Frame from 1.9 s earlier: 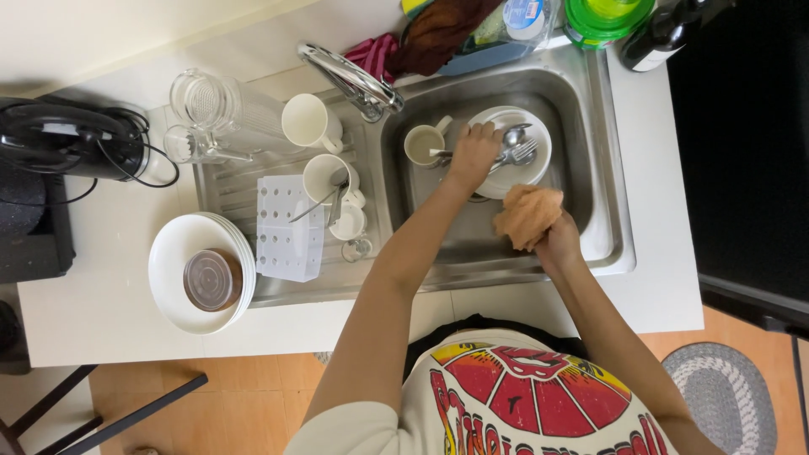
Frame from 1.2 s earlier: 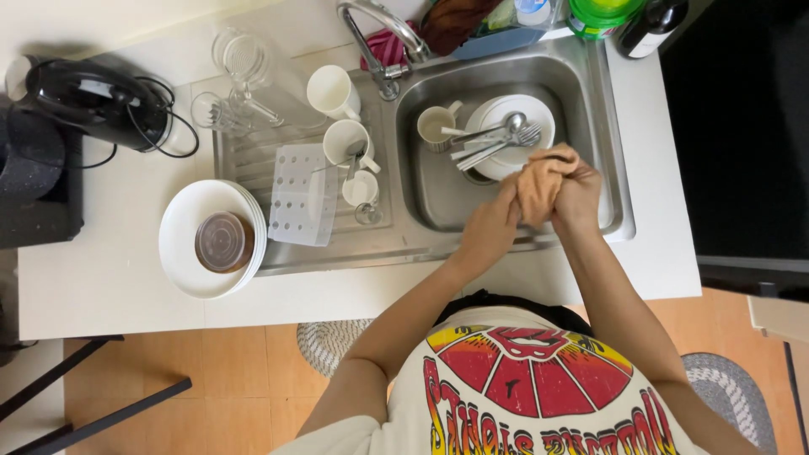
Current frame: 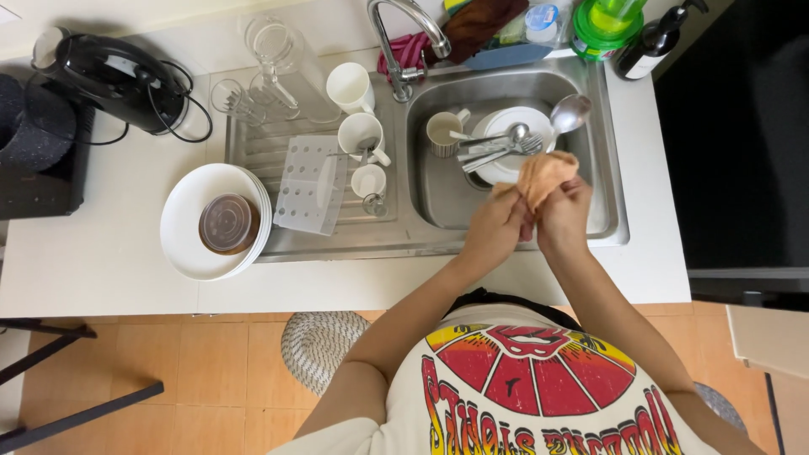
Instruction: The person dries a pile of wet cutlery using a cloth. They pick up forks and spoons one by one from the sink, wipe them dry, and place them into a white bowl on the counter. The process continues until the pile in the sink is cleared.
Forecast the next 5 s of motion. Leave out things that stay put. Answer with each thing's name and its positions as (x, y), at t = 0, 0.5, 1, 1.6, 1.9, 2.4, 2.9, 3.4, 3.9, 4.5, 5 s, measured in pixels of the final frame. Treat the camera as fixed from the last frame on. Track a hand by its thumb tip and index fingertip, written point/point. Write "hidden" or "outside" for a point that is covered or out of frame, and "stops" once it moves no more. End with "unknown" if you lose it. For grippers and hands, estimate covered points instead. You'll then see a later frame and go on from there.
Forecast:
orange cloth: (545, 177) (511, 194) (486, 216) (509, 187) (500, 185) (458, 162) (445, 185) (441, 189) (468, 172) (533, 182) (546, 183)
large metal spoon: (556, 138) (500, 155) (443, 143) (509, 165) (462, 171) (386, 180) (373, 153) (368, 140) (368, 140) hidden hidden
left hand: (523, 199)/(527, 209) (498, 158)/(517, 166) (426, 119)/(443, 121) (491, 193)/(500, 192) (473, 212)/(480, 211) (389, 185)/(395, 186) (383, 156)/(391, 156) (375, 154)/(388, 152) (418, 175)/(427, 161) (491, 133)/(493, 130) (488, 132)/(492, 121)
right hand: (544, 181)/(539, 173) (509, 192)/(498, 181) (489, 220)/(474, 204) (509, 183)/(505, 167) (505, 177)/(495, 162) (474, 144)/(467, 137) (456, 187)/(446, 173) (450, 190)/(440, 177) (482, 165)/(480, 149) (548, 174)/(536, 165) (561, 175)/(550, 170)

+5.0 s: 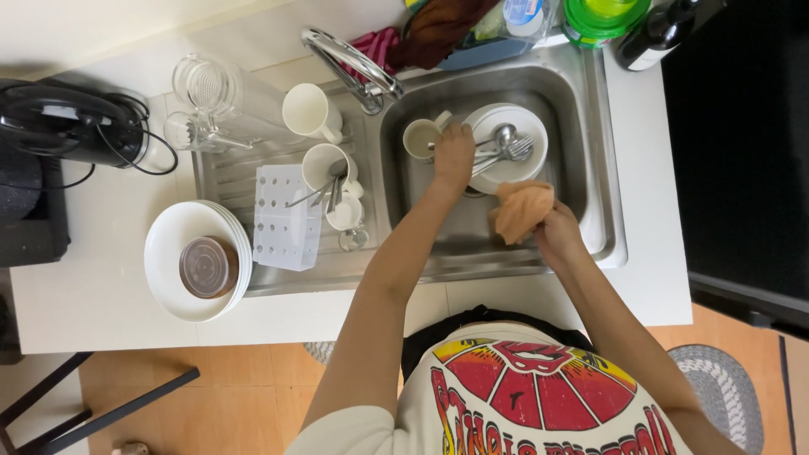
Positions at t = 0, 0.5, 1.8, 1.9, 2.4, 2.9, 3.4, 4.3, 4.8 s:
orange cloth: (521, 210) (532, 217) (473, 211) (472, 213) (440, 220) (430, 219) (431, 222) (394, 266) (407, 265)
large metal spoon: (489, 139) (486, 131) (448, 246) (446, 248) (428, 245) (421, 236) (427, 206) (361, 209) (356, 200)
left hand: (460, 149)/(462, 136) (457, 151)/(459, 131) (440, 268)/(444, 284) (440, 267)/(445, 284) (424, 260)/(434, 273) (416, 257)/(429, 269) (422, 272)/(436, 283) (354, 199)/(374, 208) (366, 213)/(384, 213)
right hand: (535, 201)/(524, 194) (549, 211)/(537, 200) (470, 212)/(464, 205) (473, 213)/(466, 204) (448, 213)/(437, 204) (439, 214)/(426, 210) (444, 228)/(425, 220) (392, 260)/(383, 259) (412, 263)/(400, 260)

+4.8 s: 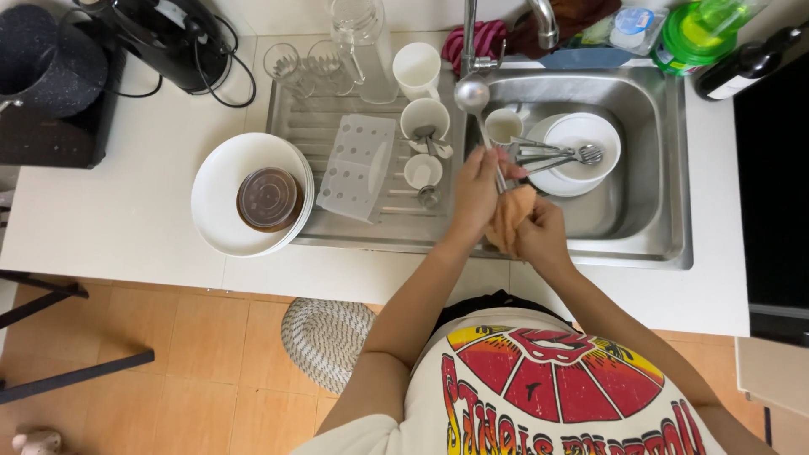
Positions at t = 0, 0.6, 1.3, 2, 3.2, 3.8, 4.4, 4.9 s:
orange cloth: (511, 215) (524, 219) (609, 208) (626, 193) (726, 122) (609, 176) (564, 217) (529, 225)
large metal spoon: (485, 135) (441, 126) hidden hidden hidden hidden hidden hidden
metal fork: (564, 158) (564, 158) (564, 158) (565, 152) (527, 194) (591, 192) (577, 167) (510, 172)
left hand: (491, 151)/(506, 156) (440, 117)/(452, 118) (572, 158)/(575, 157) (559, 156)/(564, 148) (526, 212)/(527, 224) (547, 238)/(545, 249) (548, 241)/(549, 241) (511, 170)/(528, 184)
right hand: (516, 213)/(504, 208) (530, 216)/(519, 210) (639, 201)/(622, 184) (643, 187)/(628, 178) (743, 103)/(721, 110) (628, 165)/(621, 154) (567, 214)/(561, 214) (530, 224)/(515, 214)

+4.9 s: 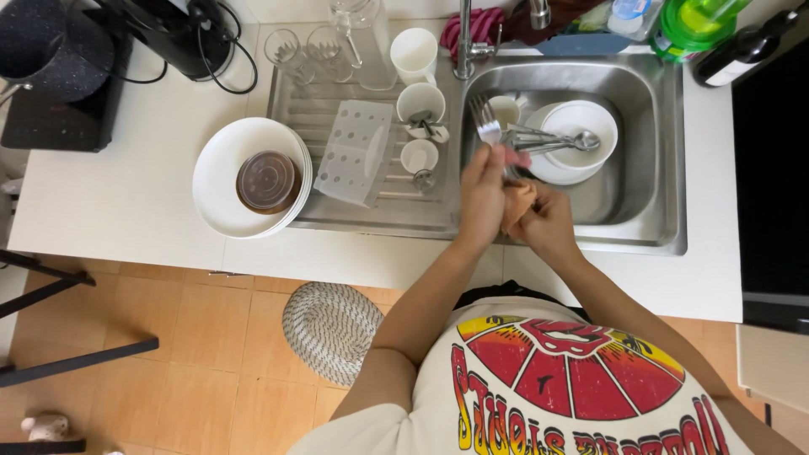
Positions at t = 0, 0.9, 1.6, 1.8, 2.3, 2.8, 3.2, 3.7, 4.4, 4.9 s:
orange cloth: (517, 205) (513, 178) (482, 163) (506, 167) (574, 192) (587, 188) (580, 196) (582, 202) (585, 210) (574, 182)
metal fork: (497, 150) (477, 118) (443, 124) (448, 121) (444, 112) stops
large metal spoon: hidden hidden hidden hidden hidden (567, 136) (567, 136) (569, 134) (561, 137) (587, 164)
left hand: (496, 147)/(514, 162) (473, 137)/(485, 129) (439, 144)/(444, 138) (448, 146)/(448, 141) (526, 164)/(527, 155) (544, 145)/(549, 136) (551, 145)/(557, 137) (554, 137)/(555, 135) (547, 138)/(549, 135) (558, 193)/(558, 190)
right hand: (518, 204)/(503, 194) (522, 147)/(508, 150) (487, 138)/(476, 144) (520, 144)/(506, 146) (615, 181)/(580, 164) (613, 180)/(590, 172) (602, 186)/(581, 181) (608, 192)/(587, 187) (614, 203)/(594, 195) (575, 183)/(571, 163)

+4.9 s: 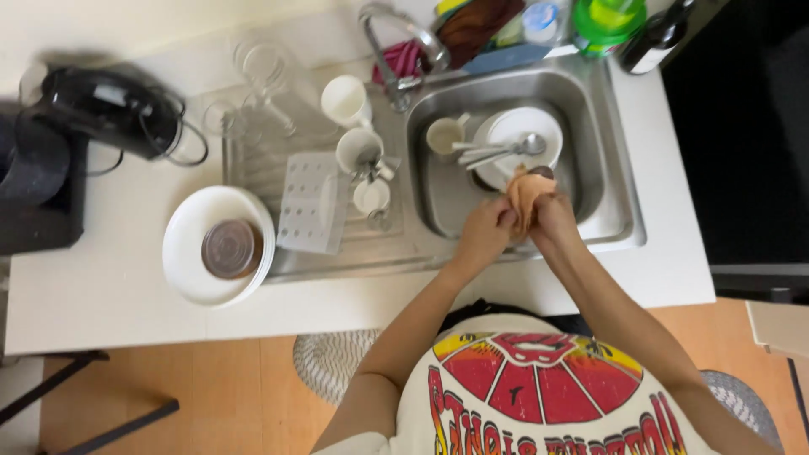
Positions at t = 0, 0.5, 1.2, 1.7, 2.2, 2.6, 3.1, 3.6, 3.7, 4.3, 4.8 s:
orange cloth: (527, 196) (503, 191) (505, 194) (495, 209) (482, 216) (464, 244) (467, 257) (442, 228) (437, 213) (417, 190) (456, 178)
large metal spoon: (535, 178) (485, 216) (505, 178) (507, 164) (458, 181) (418, 205) (295, 197) (398, 165) (394, 157) (385, 153) (377, 141)
left hand: (513, 212)/(513, 208) (480, 225)/(484, 228) (480, 225)/(483, 223) (476, 230)/(479, 231) (463, 187)/(485, 191) (402, 193)/(428, 192) (259, 197)/(289, 187) (363, 180)/(396, 169) (374, 187)/(402, 182) (363, 193)/(383, 189) (388, 190)/(408, 183)
right hand: (529, 198)/(521, 178) (508, 183)/(498, 176) (510, 188)/(496, 180) (493, 203)/(485, 190) (470, 223)/(464, 211) (459, 251)/(449, 229) (468, 255)/(452, 246) (459, 203)/(447, 201) (446, 185)/(436, 186) (423, 170)/(416, 169) (485, 165)/(454, 161)

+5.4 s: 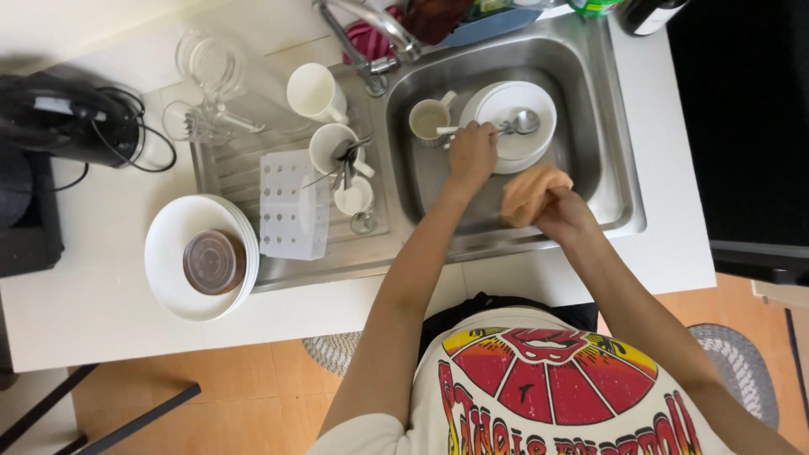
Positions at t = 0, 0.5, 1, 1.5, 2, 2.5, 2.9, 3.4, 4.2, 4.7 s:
orange cloth: (532, 193) (532, 199) (547, 192) (506, 207) (485, 205) (500, 214) (476, 232) (471, 260) (476, 231) (476, 196)
large metal spoon: (506, 126) (506, 128) (509, 143) (494, 168) (476, 197) (504, 191) (449, 207) (424, 201) (471, 199) (445, 242)
left hand: (494, 136)/(493, 134) (497, 133)/(495, 125) (503, 159)/(498, 158) (486, 231)/(489, 233) (463, 241)/(471, 247) (474, 243)/(485, 253) (448, 212)/(477, 219) (408, 178)/(433, 191) (462, 240)/(470, 228) (448, 239)/(450, 232)
right hand: (552, 178)/(536, 174) (556, 186)/(540, 183) (565, 180)/(546, 174) (513, 206)/(498, 192) (498, 201)/(483, 192) (510, 206)/(495, 201) (474, 242)/(459, 228) (477, 261)/(457, 246) (471, 215)/(462, 204) (484, 189)/(474, 177)

